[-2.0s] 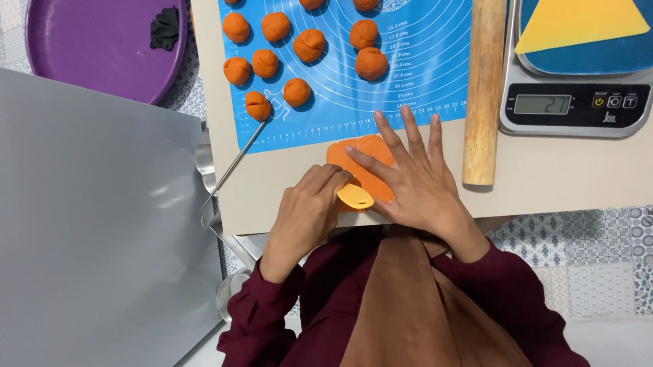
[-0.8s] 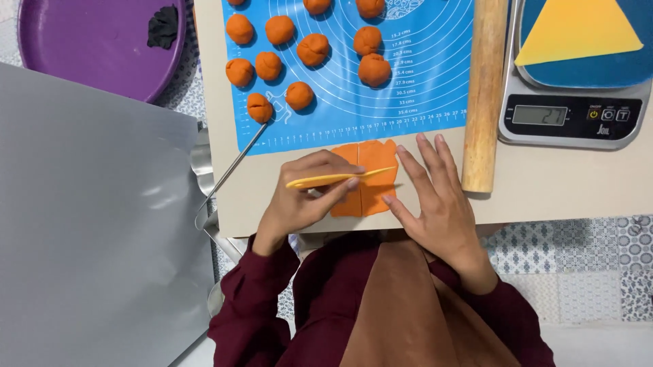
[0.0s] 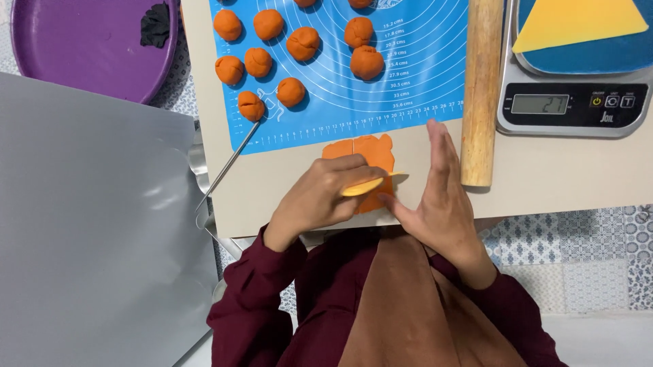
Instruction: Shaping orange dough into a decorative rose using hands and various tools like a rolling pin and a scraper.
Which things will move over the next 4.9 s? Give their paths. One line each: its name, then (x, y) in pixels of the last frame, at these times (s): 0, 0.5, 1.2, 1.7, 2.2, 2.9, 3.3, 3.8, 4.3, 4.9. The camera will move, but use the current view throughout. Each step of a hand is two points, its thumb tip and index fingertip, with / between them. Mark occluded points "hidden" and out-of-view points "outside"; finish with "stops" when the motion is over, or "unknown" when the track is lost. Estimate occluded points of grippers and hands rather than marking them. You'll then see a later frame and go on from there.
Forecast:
small yellow plastic scraper: (365, 186) (407, 176) (280, 164) (275, 172) stops
orange dough sheet / rose: (362, 168) (351, 155) (355, 175) (355, 175) (353, 177) (354, 179) (359, 173) (355, 175) (350, 175) (347, 175)
left hand: (362, 184)/(385, 178) (405, 182)/(415, 175) (299, 176)/(278, 180) (332, 142)/(331, 137) (345, 156)/(351, 146) (346, 160)/(357, 145) (357, 196)/(344, 184) (341, 192)/(338, 194) (340, 178)/(339, 183) (340, 169)/(341, 163)
right hand: (379, 194)/(438, 132) (392, 186)/(450, 131) (389, 173)/(397, 140) (378, 144)/(387, 136) (375, 147)/(377, 145) (365, 178)/(387, 136) (373, 174)/(388, 139) (358, 175)/(380, 132) (352, 174)/(367, 120) (350, 188)/(336, 177)

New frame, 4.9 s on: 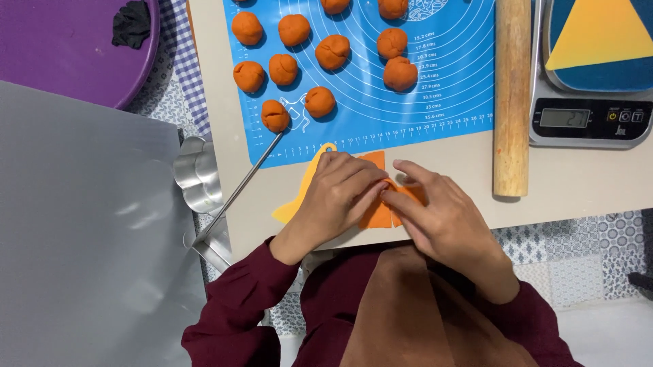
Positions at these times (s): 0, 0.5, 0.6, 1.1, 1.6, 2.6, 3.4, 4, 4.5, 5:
metal chopstick: (243, 183) (243, 183) (243, 183) (243, 183) (243, 183) (243, 183) (243, 183) (256, 178) (276, 197) (311, 192)
left hand: (385, 184)/(387, 178) (388, 186)/(387, 182) (383, 187)/(383, 182) (376, 191)/(373, 194) (381, 201)/(376, 205) (385, 199)/(380, 197) (373, 200)/(380, 189) (245, 194)/(241, 181) (287, 194)/(289, 177) (308, 189)/(332, 189)
right hand: (396, 203)/(382, 193) (393, 201)/(388, 197) (389, 202)/(390, 199) (390, 202)/(391, 202) (392, 195)/(394, 196) (396, 197)/(394, 193) (389, 195)/(394, 191) (389, 193)/(396, 194) (387, 193)/(395, 192) (384, 194)/(391, 193)

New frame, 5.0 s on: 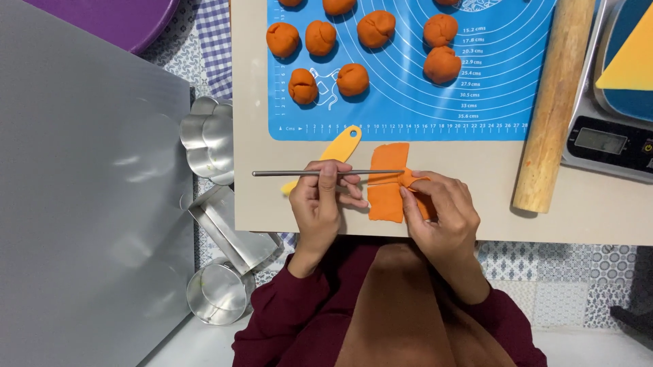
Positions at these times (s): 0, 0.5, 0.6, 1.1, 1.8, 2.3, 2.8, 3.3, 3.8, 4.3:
orange dough sheet / rose: (396, 182) (396, 183) (395, 183) (395, 182) (396, 182) (398, 184) (405, 185) (410, 185) (405, 186) (403, 189)
metal chopstick: (328, 172) (332, 176) (332, 176) (330, 179) (331, 190) (341, 199) (387, 265) (397, 259) (306, 191) (357, 181)
left hand: (328, 168)/(351, 173) (336, 169)/(357, 175) (334, 171)/(355, 176) (333, 172)/(354, 179) (339, 183)/(356, 191) (354, 191)/(371, 199) (404, 258)/(398, 250) (410, 254)/(410, 242) (307, 204)/(300, 175) (367, 185)/(364, 169)
right hand: (402, 188)/(410, 188) (403, 187)/(411, 189) (403, 187)/(411, 189) (403, 187)/(409, 188) (415, 193)/(412, 188) (423, 193)/(413, 187) (429, 189)/(418, 184) (454, 187)/(430, 180) (409, 152)/(399, 137) (402, 155)/(400, 151)

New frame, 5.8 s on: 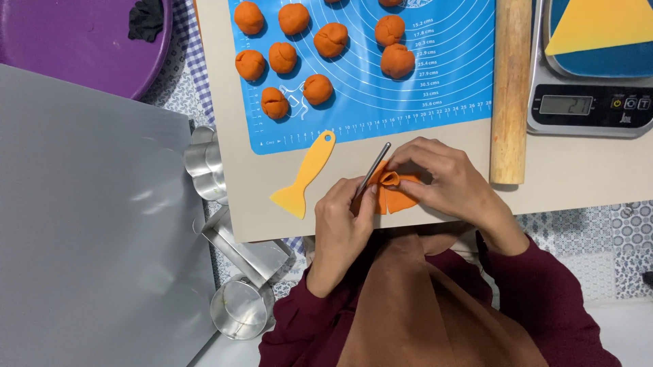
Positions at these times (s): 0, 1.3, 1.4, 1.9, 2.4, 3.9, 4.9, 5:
metal chopstick: (365, 179) (368, 187) (358, 184) (311, 225) (326, 231) (352, 246) stops
left hand: (371, 187)/(373, 182) (375, 190)/(381, 204) (367, 181)/(379, 199) (305, 216)/(332, 209) (329, 222)/(348, 213) (361, 247)/(374, 223) (369, 248)/(376, 224) (364, 248)/(374, 226)
right hand: (392, 186)/(390, 170) (395, 187)/(398, 161) (398, 185)/(397, 160) (394, 185)/(391, 152) (389, 183)/(384, 161) (402, 180)/(397, 155) stops

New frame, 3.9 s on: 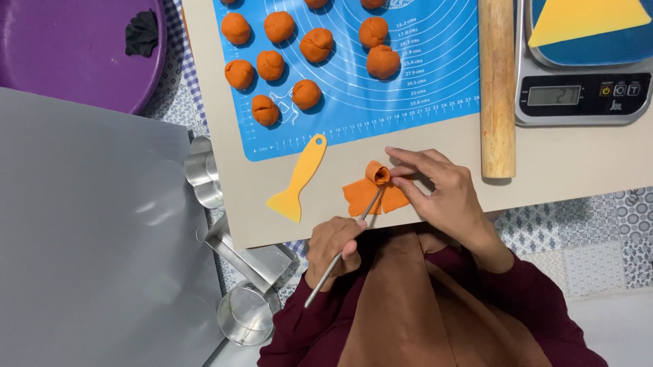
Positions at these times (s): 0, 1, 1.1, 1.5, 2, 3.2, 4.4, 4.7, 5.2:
metal chopstick: (345, 247) (351, 248) (348, 247) (276, 238) (380, 245) (379, 218) (353, 201) (347, 205) (353, 204)
left hand: (353, 248)/(366, 223) (363, 248)/(369, 224) (358, 248)/(367, 226) (287, 231)/(309, 243) (388, 229)/(387, 223) (371, 199)/(377, 197) (356, 182)/(366, 182) (349, 188)/(362, 183) (355, 186)/(365, 179)
right hand: (393, 179)/(385, 155) (395, 178)/(386, 154) (395, 178)/(387, 154) (409, 181)/(411, 171) (408, 183)/(412, 161) (405, 182)/(396, 182) (392, 172)/(384, 126) (392, 185)/(389, 120) (384, 187)/(387, 153)

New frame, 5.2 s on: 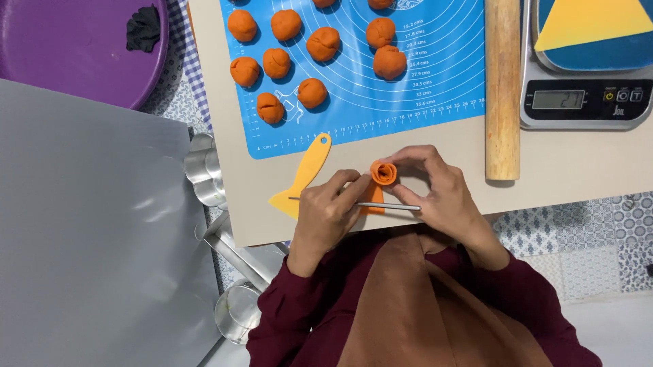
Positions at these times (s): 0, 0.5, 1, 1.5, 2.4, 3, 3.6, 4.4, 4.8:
metal chopstick: (356, 204) (304, 243) (296, 211) (302, 215) (316, 226) (286, 232) (349, 186) (355, 190) (354, 191)
left hand: (358, 185)/(369, 178) (312, 209)/(321, 183) (291, 198)/(323, 200) (302, 204)/(329, 205) (315, 215)/(344, 218) (271, 214)/(316, 224) (376, 186)/(368, 178) (363, 190)/(367, 178) (363, 187)/(367, 182)
right hand: (388, 187)/(392, 153) (389, 188)/(390, 172) (386, 184)/(387, 185) (388, 182)/(393, 186) (388, 182)/(390, 190) (407, 183)/(405, 169) (401, 175)/(399, 161) (387, 192)/(394, 160) (384, 191)/(395, 156)

